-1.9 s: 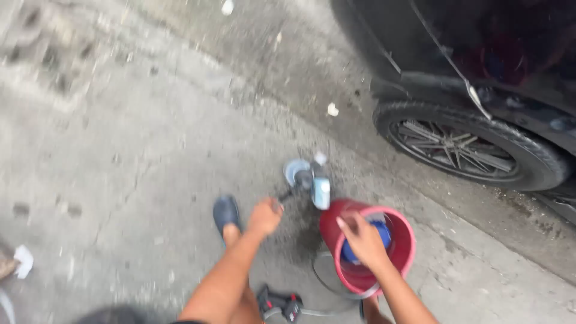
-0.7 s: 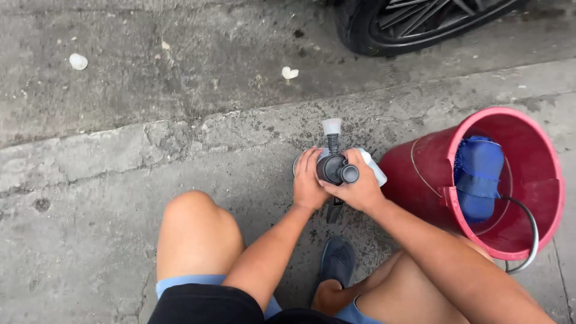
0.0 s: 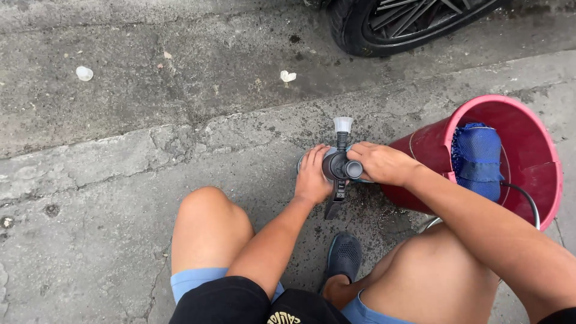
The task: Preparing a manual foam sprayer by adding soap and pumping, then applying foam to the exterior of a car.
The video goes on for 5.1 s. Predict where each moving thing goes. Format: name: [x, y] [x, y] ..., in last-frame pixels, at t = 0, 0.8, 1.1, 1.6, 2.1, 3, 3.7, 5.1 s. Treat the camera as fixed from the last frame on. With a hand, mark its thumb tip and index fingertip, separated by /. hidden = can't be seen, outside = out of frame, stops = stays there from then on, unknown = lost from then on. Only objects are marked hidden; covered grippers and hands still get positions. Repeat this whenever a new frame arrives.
translucent sprayer bottle: [317, 165] [324, 158] [324, 156] [326, 155] [299, 159] [294, 154] [298, 164] [298, 164]
black sprayer pump head: [339, 166] [338, 163] [339, 162] [338, 163] [308, 164] [300, 167] [314, 157] [308, 160]
left hand: [334, 180]/[330, 148] [328, 176]/[319, 145] [331, 176]/[322, 145] [330, 179]/[324, 145] [302, 172]/[295, 147] [317, 179]/[290, 143] [280, 185]/[278, 182] [306, 286]/[325, 298]
right hand: [353, 173]/[357, 161] [319, 185]/[344, 153] [330, 181]/[345, 155] [328, 181]/[343, 154] [304, 181]/[310, 151] [305, 193]/[304, 159] [314, 175]/[318, 136] [328, 160]/[315, 142]

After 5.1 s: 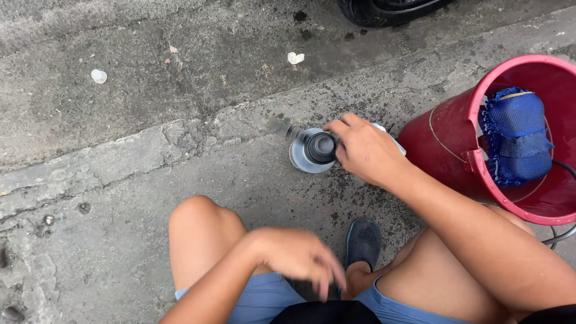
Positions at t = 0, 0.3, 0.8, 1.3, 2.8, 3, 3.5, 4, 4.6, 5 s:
black sprayer pump head: [320, 148] [324, 149] [324, 152] [324, 149] [204, 133] [213, 150] [236, 166] [231, 168] stops
blue soap jug: [389, 138] [389, 138] [389, 138] [389, 138] [368, 147] [368, 148] [373, 147] [401, 159] [491, 159] [477, 135]
white jug cap: hidden hidden hidden hidden hidden hidden [379, 133] [387, 148] [392, 132] [396, 117]
left hand: [323, 279]/[344, 291] [278, 174]/[292, 149] [316, 215]/[327, 214] [302, 202]/[315, 198] [215, 134]/[206, 129] [218, 153]/[216, 151] [234, 172]/[226, 167] [369, 159]/[367, 128] [443, 137]/[426, 120] [466, 85]/[386, 94]
right hand: [342, 147]/[327, 128] [356, 135]/[339, 125] [375, 129]/[366, 127] [383, 146]/[375, 145] [366, 140]/[382, 132] [362, 139]/[387, 131] [381, 150]/[396, 143] [401, 175]/[416, 161] [429, 182]/[470, 127] [415, 150]/[472, 109]

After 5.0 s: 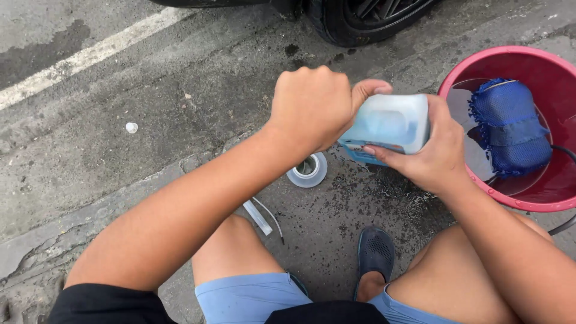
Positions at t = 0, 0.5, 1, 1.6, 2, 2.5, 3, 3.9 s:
blue soap jug: [385, 129] [373, 129] [365, 136] [352, 146] [344, 158] [342, 161] stops
white jug cap: [346, 124] [334, 102] [328, 106] [298, 130] [303, 191] [304, 204] [300, 201] [279, 171]
left hand: [386, 88]/[331, 106] [348, 110]/[361, 79] [338, 100]/[313, 115] [297, 110]/[304, 132] [305, 193]/[303, 191] [308, 210]/[302, 205] [301, 207]/[298, 198] [284, 180]/[281, 164]
right hand: [371, 150]/[415, 106] [367, 151]/[401, 107] [359, 157]/[392, 114] [353, 166]/[376, 127] [353, 177]/[357, 138] [362, 178]/[349, 142] [361, 177]/[347, 141] [362, 170]/[344, 144]

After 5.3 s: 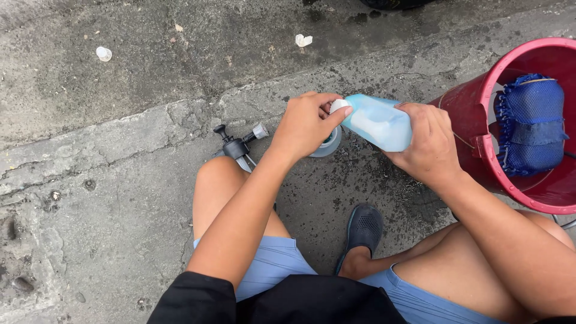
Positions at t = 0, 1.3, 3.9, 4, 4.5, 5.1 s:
black sprayer pump head: [235, 148] [235, 148] [230, 144] [227, 145] [216, 98] [324, 57]
blue soap jug: [378, 123] [405, 113] hidden hidden hidden hidden
white jug cap: [340, 107] [364, 84] hidden hidden hidden hidden
left hand: [346, 110]/[340, 98] [341, 85]/[338, 71] [241, 139]/[213, 151] [240, 138]/[208, 148] [229, 101]/[207, 88] [338, 84]/[306, 26]
right hand: [379, 140]/[400, 107] [395, 136]/[442, 89] [418, 104]/[428, 84] [354, 101]/[353, 87] [357, 97]/[356, 94] [429, 81]/[428, 80]

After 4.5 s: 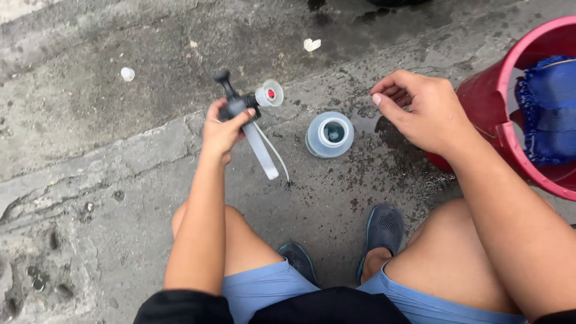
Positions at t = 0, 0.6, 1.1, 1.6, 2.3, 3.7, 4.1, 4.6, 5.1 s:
translucent sprayer bottle: [329, 135] [329, 135] [329, 135] [337, 143] [341, 140] stops
black sprayer pump head: [239, 109] [353, 62] [361, 106] [336, 137] [326, 145] [345, 137] [355, 131] [330, 139] [360, 128]
left hand: [251, 111]/[230, 100] [360, 88]/[326, 34] [364, 131]/[350, 86] [347, 159]/[339, 113] [351, 165]/[326, 122] [355, 162]/[324, 123] [354, 161]/[323, 122] [355, 160]/[324, 122] [353, 151]/[326, 119]
right hand: [379, 99]/[377, 96] [453, 77]/[452, 76] [421, 97]/[429, 71] [365, 144]/[343, 132] [360, 133]/[340, 140] [399, 107]/[352, 98] [445, 171]/[448, 179] [379, 95]/[341, 96] [447, 153]/[444, 165]

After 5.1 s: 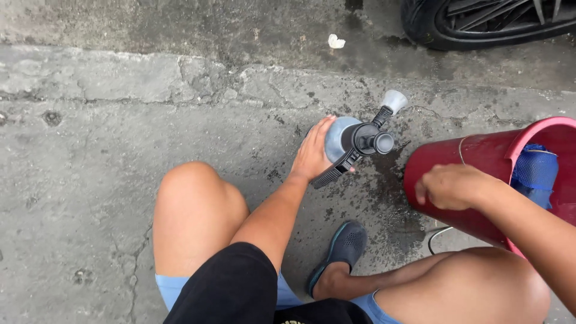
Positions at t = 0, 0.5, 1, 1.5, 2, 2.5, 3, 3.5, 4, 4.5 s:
translucent sprayer bottle: [340, 140] [337, 137] [340, 135] [342, 138] [343, 138] [335, 150] [333, 150] [332, 147] [340, 144] [353, 82]
black sprayer pump head: [364, 140] [360, 136] [359, 133] [362, 138] [366, 140] [362, 144] [365, 144] [363, 138] [370, 132] [274, 64]
left hand: [350, 160]/[336, 117] [354, 157]/[320, 123] [356, 158]/[330, 116] [349, 163]/[347, 119] [358, 164]/[357, 119] [353, 170]/[361, 124] [358, 169]/[367, 125] [357, 163]/[360, 119] [367, 157]/[369, 117] [294, 66]/[319, 69]
right hand: [432, 190]/[424, 200] [399, 135]/[397, 142] [398, 158]/[384, 134] [357, 152]/[367, 156] [370, 145]/[411, 134] [375, 138]/[389, 144] [425, 132]/[431, 134] [422, 124]/[434, 133] [409, 111]/[420, 121] [486, 136]/[473, 134]

